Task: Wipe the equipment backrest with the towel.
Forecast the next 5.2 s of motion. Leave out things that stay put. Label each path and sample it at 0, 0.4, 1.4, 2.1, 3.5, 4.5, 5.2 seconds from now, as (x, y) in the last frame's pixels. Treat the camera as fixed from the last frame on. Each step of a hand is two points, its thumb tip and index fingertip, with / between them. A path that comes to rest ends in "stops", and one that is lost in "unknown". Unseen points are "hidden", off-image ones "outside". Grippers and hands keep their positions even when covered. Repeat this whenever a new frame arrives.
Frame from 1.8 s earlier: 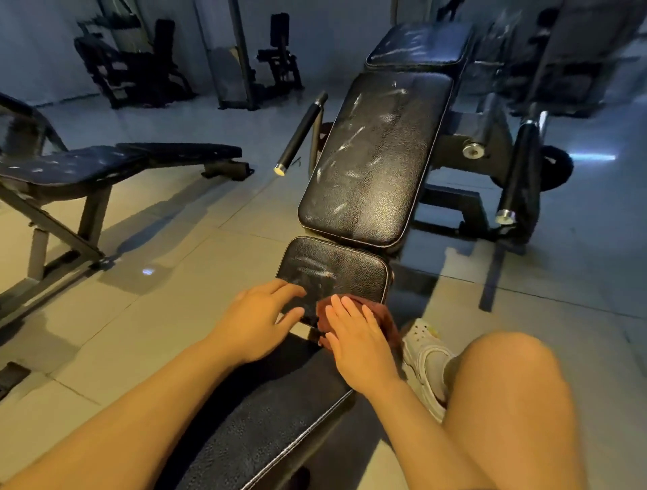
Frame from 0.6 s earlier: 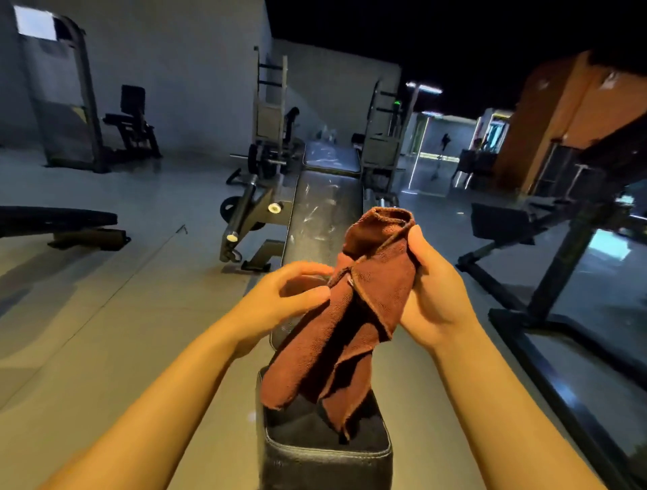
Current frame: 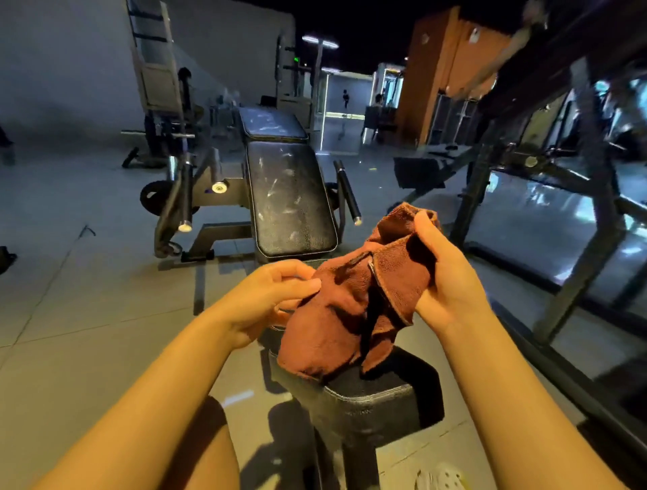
reddish-brown towel: (356, 298) (232, 348) (170, 336) (171, 286) (229, 258) (235, 252) (229, 272)
left hand: (325, 286)/(323, 287) (195, 293)/(184, 295) (152, 319)/(167, 304) (189, 261)/(187, 260) (228, 252)/(232, 260) (240, 239)/(246, 244) (238, 271)/(234, 268)
right hand: (414, 217)/(388, 216) (324, 269)/(319, 263) (217, 306)/(210, 281) (185, 265)/(164, 256) (245, 249)/(240, 248) (252, 241)/(252, 239) (243, 244)/(251, 247)

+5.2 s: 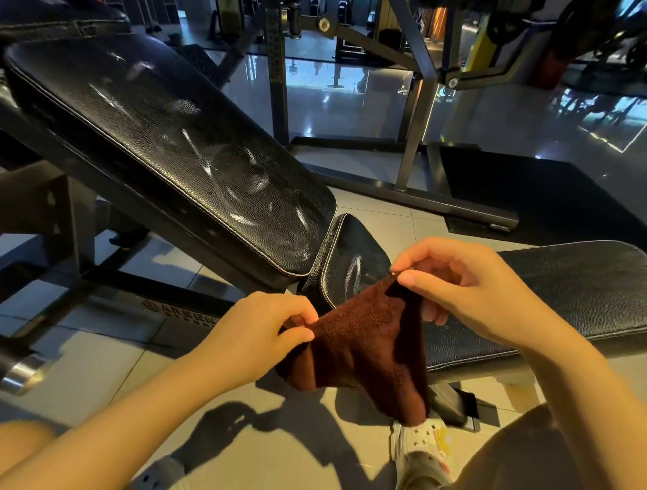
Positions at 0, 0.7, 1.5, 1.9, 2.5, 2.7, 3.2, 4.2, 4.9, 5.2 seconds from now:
reddish-brown towel: (366, 343) (376, 309) (336, 294) (357, 310) (349, 313) (356, 281) (360, 303) (365, 304) (358, 300) (360, 288)
left hand: (319, 331)/(318, 333) (363, 292)/(363, 275) (306, 242)/(305, 220) (308, 242)/(309, 215) (310, 240)/(312, 213) (309, 239)/(311, 215) (307, 239)/(309, 216) stops
right hand: (402, 279)/(389, 273) (412, 235)/(408, 234) (346, 246)/(360, 220) (372, 267)/(361, 276) (364, 276)/(355, 281) (330, 252)/(320, 244) (348, 270)/(340, 265) (371, 248)/(376, 243) (347, 259)/(356, 256) (348, 234)/(364, 223)

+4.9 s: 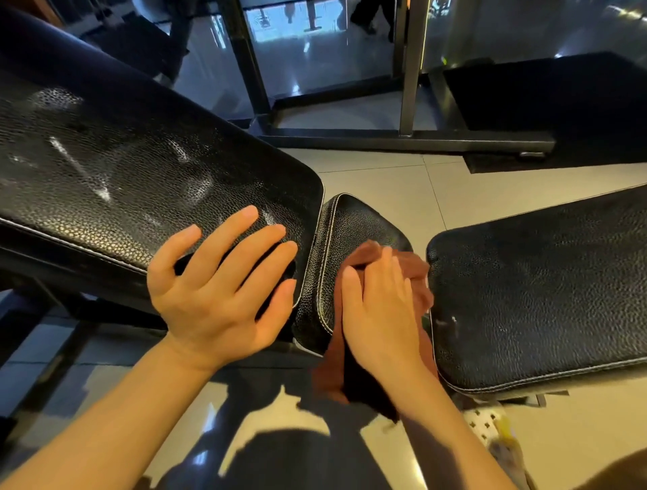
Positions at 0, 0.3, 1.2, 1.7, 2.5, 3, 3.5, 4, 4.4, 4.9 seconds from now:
reddish-brown towel: (374, 313) (376, 289) (372, 320) (346, 354) (354, 359) (339, 349) (341, 339) (368, 375) (349, 347) (380, 383)
left hand: (281, 260)/(283, 229) (280, 259)/(278, 230) (283, 266)/(281, 231) (261, 303)/(241, 227) (256, 304)/(237, 230) (258, 303)/(238, 231) (259, 304)/(237, 230) (260, 302)/(239, 231) (260, 302)/(238, 229) (261, 324)/(247, 250)
right hand: (348, 267)/(363, 249) (345, 224)/(365, 201) (341, 350)/(361, 287) (326, 350)/(350, 283) (336, 361)/(368, 288) (318, 350)/(344, 272) (301, 337)/(326, 265) (357, 388)/(395, 325) (319, 339)/(331, 277) (382, 360)/(377, 329)

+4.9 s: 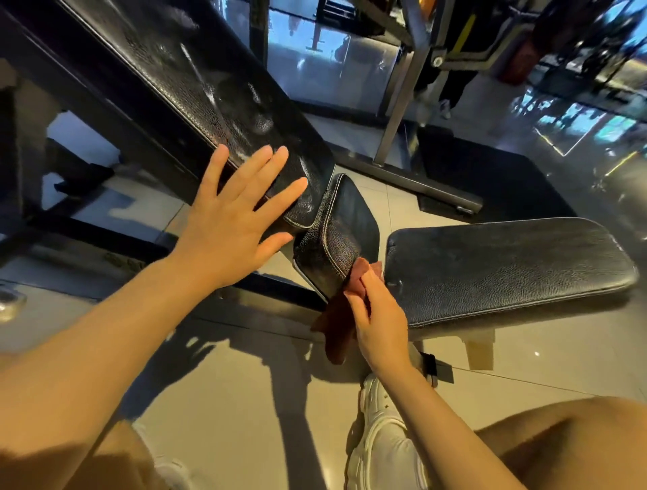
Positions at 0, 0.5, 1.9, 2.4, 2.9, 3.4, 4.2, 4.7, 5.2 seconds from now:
reddish-brown towel: (346, 308) (374, 295) (375, 258) (347, 241) (350, 252) (347, 231) (337, 272) (357, 232) (339, 242)
left hand: (289, 229)/(296, 174) (334, 324)/(326, 291) (400, 208)/(390, 178) (319, 196)/(331, 162) (321, 195)/(334, 161) (316, 201)/(330, 166) (320, 192)/(330, 161) (318, 199)/(334, 171) (321, 193)/(331, 167)
right hand: (352, 291)/(352, 271) (431, 248)/(392, 267) (351, 266)/(345, 238) (355, 193)/(364, 182) (330, 261)/(343, 225) (363, 201)/(374, 191) (355, 269)/(377, 250) (361, 201)/(359, 214) (325, 206)/(352, 179)

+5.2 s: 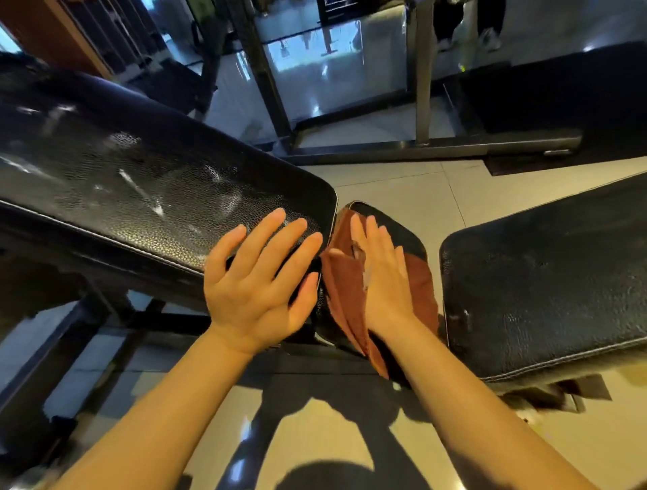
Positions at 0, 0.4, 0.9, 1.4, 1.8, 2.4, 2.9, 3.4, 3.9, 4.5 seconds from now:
reddish-brown towel: (366, 288) (370, 320) (368, 256) (367, 316) (382, 263) (369, 292) (369, 261) (390, 280) (396, 326) (358, 332)
right hand: (336, 253)/(359, 209) (338, 301)/(359, 250) (360, 198)/(375, 184) (341, 318)/(357, 263) (381, 221)/(380, 203) (329, 241)/(340, 209) (353, 212)/(362, 207) (393, 239)/(400, 241) (402, 290)/(423, 262) (336, 350)/(353, 275)

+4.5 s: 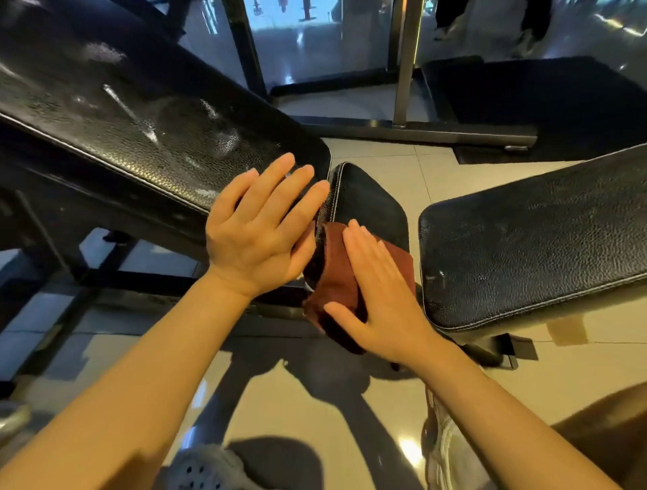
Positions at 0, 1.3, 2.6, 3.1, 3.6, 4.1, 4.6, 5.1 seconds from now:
reddish-brown towel: (349, 283) (345, 284) (372, 287) (344, 285) (356, 286) (367, 333) (420, 444) (390, 412)
left hand: (308, 208)/(317, 171) (273, 288)/(279, 234) (292, 290)/(285, 228) (289, 293)/(281, 230) (288, 291)/(280, 228) (290, 315)/(293, 252) (374, 446)/(368, 425) (362, 397)/(343, 396)
right hand: (326, 299)/(347, 229) (312, 252)/(331, 191) (378, 232)/(384, 215) (320, 222)/(325, 183) (366, 241)/(397, 227) (365, 319)/(365, 308) (496, 344)/(474, 288) (392, 314)/(446, 293)

